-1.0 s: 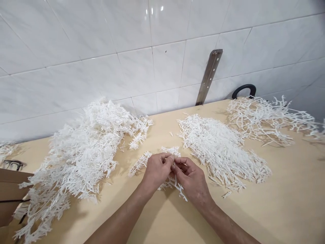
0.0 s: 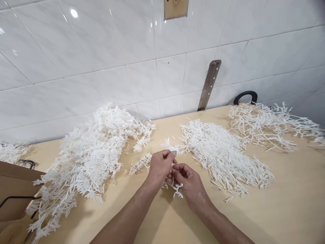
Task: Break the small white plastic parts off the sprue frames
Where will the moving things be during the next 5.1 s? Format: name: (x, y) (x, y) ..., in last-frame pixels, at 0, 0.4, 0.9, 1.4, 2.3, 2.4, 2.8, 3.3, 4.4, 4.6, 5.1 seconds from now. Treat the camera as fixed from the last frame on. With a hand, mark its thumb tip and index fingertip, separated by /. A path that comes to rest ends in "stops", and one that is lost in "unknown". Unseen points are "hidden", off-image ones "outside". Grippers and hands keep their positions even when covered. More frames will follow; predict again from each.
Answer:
left hand: (176, 152)/(174, 161) (176, 150)/(174, 157) (171, 147)/(167, 160) (171, 147)/(166, 157) (174, 150)/(169, 160) (175, 150)/(169, 162) (180, 153)/(171, 165) (178, 154)/(166, 165) (176, 154)/(169, 166) (175, 156)/(168, 166) (175, 153)/(172, 164)
right hand: (172, 168)/(172, 170) (171, 172)/(171, 173) (178, 166)/(178, 168) (176, 156)/(176, 159) (180, 152)/(180, 159) (180, 152)/(180, 159) (181, 152)/(180, 159) (180, 153)/(179, 159) (179, 158)/(181, 163) stops

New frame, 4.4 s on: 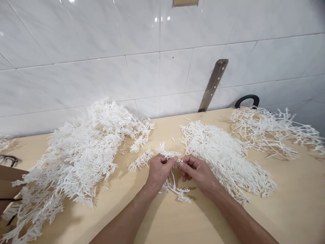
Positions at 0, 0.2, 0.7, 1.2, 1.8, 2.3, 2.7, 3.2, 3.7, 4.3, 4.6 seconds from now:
left hand: (177, 157)/(169, 170) (175, 159)/(168, 170) (176, 156)/(171, 168) (177, 158)/(172, 168) (173, 153)/(169, 164) (177, 155)/(172, 167) (178, 156)/(171, 167) (177, 159)/(170, 171) (176, 159)/(166, 171) (173, 153)/(170, 170) (177, 154)/(171, 170)
right hand: (180, 162)/(181, 167) (180, 161)/(181, 167) (180, 161)/(180, 165) (180, 161)/(180, 166) (187, 156)/(187, 161) (181, 159)/(178, 159) (179, 158)/(179, 165) (183, 162)/(181, 166) (184, 160)/(183, 164) (212, 149)/(213, 147) (177, 159)/(175, 163)

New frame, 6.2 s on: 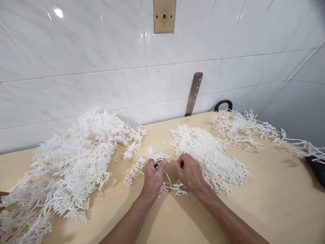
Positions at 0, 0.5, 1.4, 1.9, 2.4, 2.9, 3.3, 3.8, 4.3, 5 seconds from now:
right hand: (177, 162)/(179, 167) (173, 158)/(172, 160) (171, 161)/(176, 169) (172, 162)/(177, 169) (172, 163)/(173, 169) (171, 165)/(172, 170) (171, 168)/(171, 173) (192, 151)/(193, 150) (171, 164)/(170, 167) (169, 166)/(171, 171)

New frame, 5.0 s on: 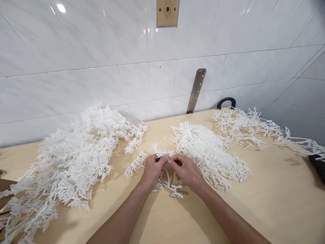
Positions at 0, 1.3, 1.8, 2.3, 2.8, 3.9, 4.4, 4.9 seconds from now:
white plastic branched sprue: (167, 171) (164, 169) (165, 170) (165, 172) (165, 171) (165, 175) stops
left hand: (170, 154)/(163, 163) (167, 153)/(162, 162) (167, 153)/(164, 162) (168, 154)/(162, 163) (168, 154)/(160, 163) (175, 160)/(172, 164) (181, 168)/(168, 174) (179, 165)/(169, 171)
right hand: (169, 161)/(170, 166) (172, 160)/(174, 162) (170, 161)/(168, 161) (170, 162)/(168, 165) (170, 162)/(170, 168) (202, 144)/(201, 144) (177, 158)/(174, 158) (176, 160)/(175, 160)

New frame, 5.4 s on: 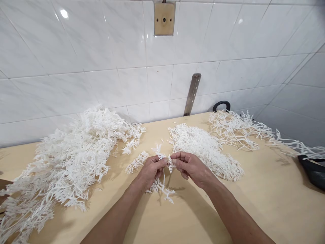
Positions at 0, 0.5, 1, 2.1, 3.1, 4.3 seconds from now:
white plastic branched sprue: (164, 175) (162, 175) (157, 177) stops
left hand: (170, 160)/(163, 167) (170, 159)/(163, 168) (174, 165)/(166, 171) (171, 168)/(167, 172) (171, 169)/(161, 173) (175, 168)/(163, 172)
right hand: (172, 160)/(171, 160) (170, 163)/(171, 164) (173, 169)/(174, 170) (174, 165)/(173, 167) stops

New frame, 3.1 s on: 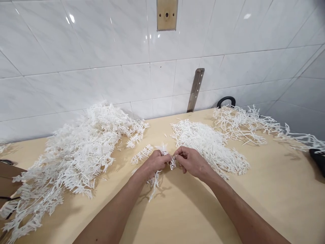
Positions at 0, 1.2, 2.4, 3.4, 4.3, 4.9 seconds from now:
left hand: (174, 160)/(164, 163) (177, 158)/(165, 163) (173, 156)/(164, 161) (172, 157)/(166, 163) (172, 154)/(168, 161) (172, 153)/(164, 159)
right hand: (177, 158)/(176, 159) (176, 157)/(176, 161) (174, 155)/(174, 161) (190, 147)/(189, 150) (174, 156)/(172, 159) (174, 156)/(172, 159)

